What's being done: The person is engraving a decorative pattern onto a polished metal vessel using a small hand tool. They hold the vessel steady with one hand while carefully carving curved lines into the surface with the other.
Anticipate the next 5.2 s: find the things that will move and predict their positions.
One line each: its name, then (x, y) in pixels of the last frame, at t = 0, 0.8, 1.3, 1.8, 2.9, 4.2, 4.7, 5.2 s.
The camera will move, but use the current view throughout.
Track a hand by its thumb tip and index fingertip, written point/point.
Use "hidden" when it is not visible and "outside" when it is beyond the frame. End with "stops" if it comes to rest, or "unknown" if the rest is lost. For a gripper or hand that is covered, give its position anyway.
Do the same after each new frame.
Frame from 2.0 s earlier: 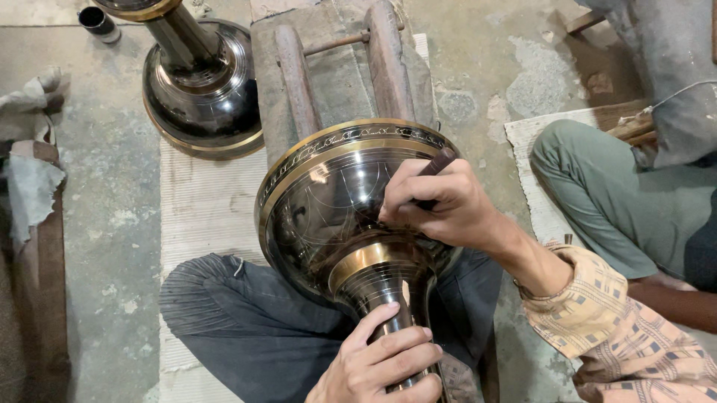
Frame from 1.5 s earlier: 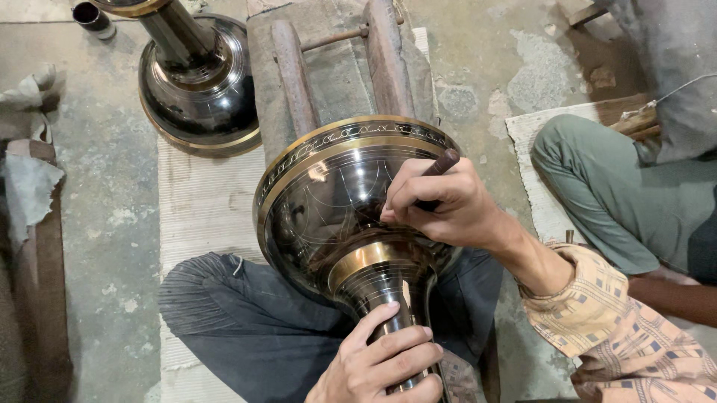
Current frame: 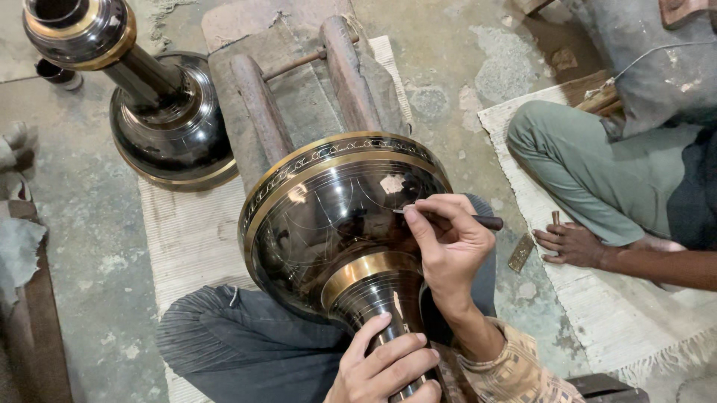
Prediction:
engraving tool with dark wooden handle: (451, 218) (449, 223) (448, 217) (444, 222) (442, 231) (438, 235) (430, 241) (427, 243)
left hand: (428, 376)/(428, 387) (319, 181)/(303, 144) (320, 179)/(308, 143) stops
right hand: (412, 212)/(420, 205) (406, 213)/(413, 209) (404, 200)/(410, 198) (399, 207)/(405, 207) (397, 225)/(403, 225) (393, 230)/(397, 230) (387, 237)/(390, 237) (382, 242)/(385, 244)

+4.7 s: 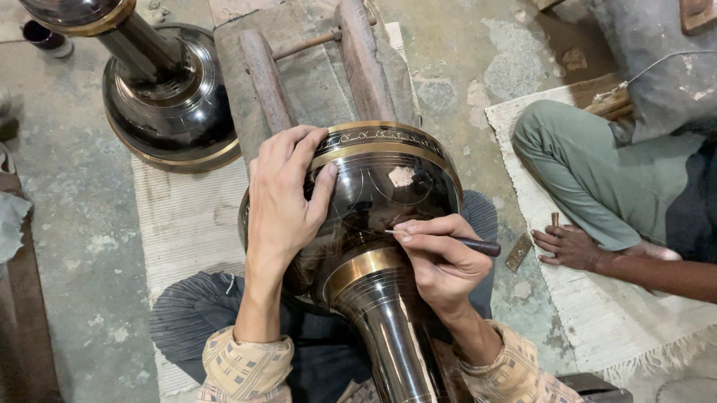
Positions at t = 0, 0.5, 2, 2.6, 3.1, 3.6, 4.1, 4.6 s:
engraving tool with dark wooden handle: (448, 241) (445, 243) (393, 176) (392, 176) (397, 179) (408, 186) stops
right hand: (402, 233)/(407, 235) (397, 239)/(401, 241) (354, 209)/(349, 203) (364, 208)/(354, 210) (368, 214)/(361, 215) (382, 218)/(371, 223) (377, 217)/(372, 222) (378, 220)/(374, 227)

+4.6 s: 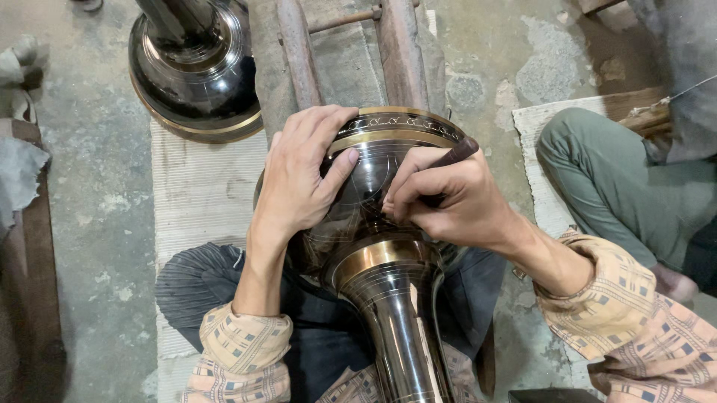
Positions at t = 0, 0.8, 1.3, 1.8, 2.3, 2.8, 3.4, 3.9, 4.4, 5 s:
black metal vase with engraved brass band: (369, 226) (370, 226) (370, 225) (371, 225) (372, 224) (380, 223) stops
engraving tool with dark wooden handle: (435, 175) (437, 176) (441, 180) (445, 179) (449, 185) (469, 182) (481, 218) (479, 223) (478, 226) (472, 230)
right hand: (400, 205)/(397, 211) (401, 208)/(404, 213) (394, 210)/(402, 213) (413, 214)/(411, 216) (418, 218)/(416, 219) (427, 197)/(430, 196) (436, 203)/(444, 198) (430, 208)/(438, 207) (428, 209)/(435, 208) (423, 214)/(429, 215)

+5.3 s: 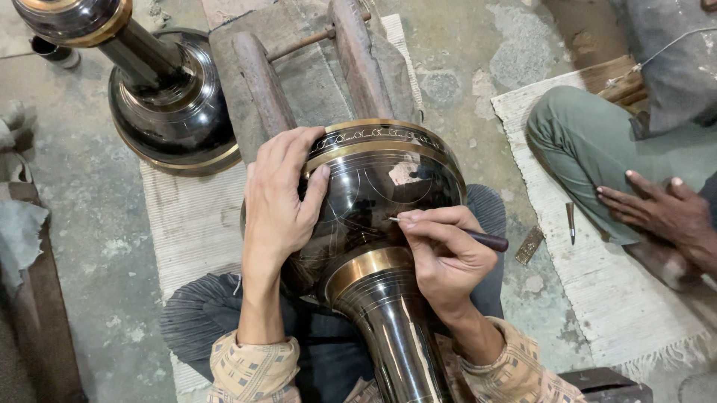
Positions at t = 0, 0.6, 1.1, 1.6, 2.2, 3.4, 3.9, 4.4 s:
engraving tool with dark wooden handle: (453, 232) (444, 237) (442, 237) (441, 235) hidden (439, 177) stops
left hand: (325, 169)/(317, 129) (325, 169)/(317, 129) (325, 168)/(317, 128) (324, 170)/(315, 130) (284, 179)/(265, 173) (304, 178)/(280, 147) stops
right hand: (403, 224)/(408, 223) (396, 229)/(399, 231) (394, 233)/(396, 232) (393, 233)/(397, 233) (468, 195)/(449, 201) (391, 187)/(398, 157) (386, 181)/(393, 175) (386, 183)/(398, 184)

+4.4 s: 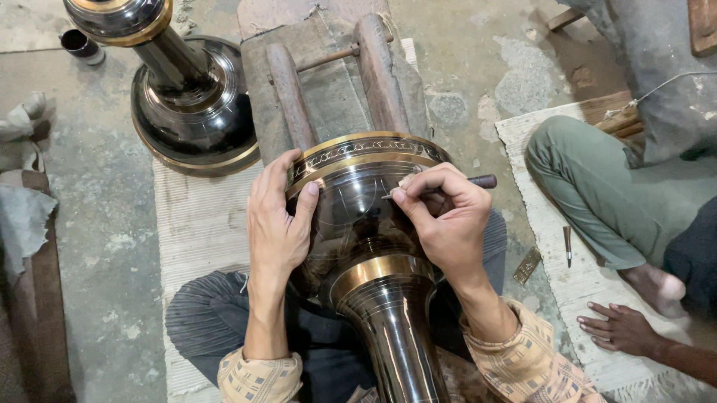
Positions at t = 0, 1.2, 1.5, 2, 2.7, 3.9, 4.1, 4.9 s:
engraving tool with dark wooden handle: (443, 188) (443, 199) (444, 206) (445, 216) (443, 234) (417, 190) (397, 180) (391, 183)
left hand: (315, 181)/(294, 152) (313, 180)/(293, 152) (314, 179)/(292, 151) (314, 185)/(301, 157) (321, 205)/(335, 183) (318, 212)/(327, 183) (315, 211)/(322, 183) (314, 216)/(320, 184)
right hand: (397, 192)/(409, 193) (397, 203)/(411, 212) (399, 209)/(413, 219) (398, 220)/(411, 233) (397, 234)/(409, 246) (381, 213)/(376, 208) (363, 213)/(354, 200) (363, 211)/(357, 215)

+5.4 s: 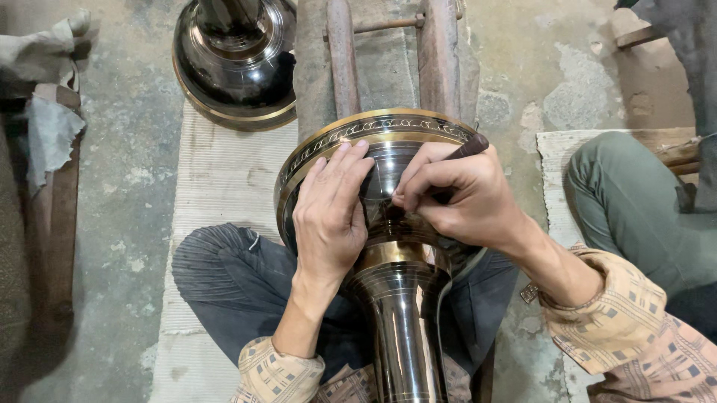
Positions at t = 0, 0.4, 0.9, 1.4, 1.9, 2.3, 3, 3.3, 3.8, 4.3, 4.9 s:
engraving tool with dark wooden handle: (444, 171) (447, 175) (450, 180) (455, 185) (463, 192) (464, 196) (472, 209) (497, 232) (500, 235) stops
right hand: (412, 195)/(409, 201) (421, 206)/(415, 211) (417, 206)/(415, 213) (416, 211)/(420, 218) (423, 218)/(428, 226) (429, 219)/(430, 227) (435, 229)/(440, 234) (456, 218)/(466, 226) stops

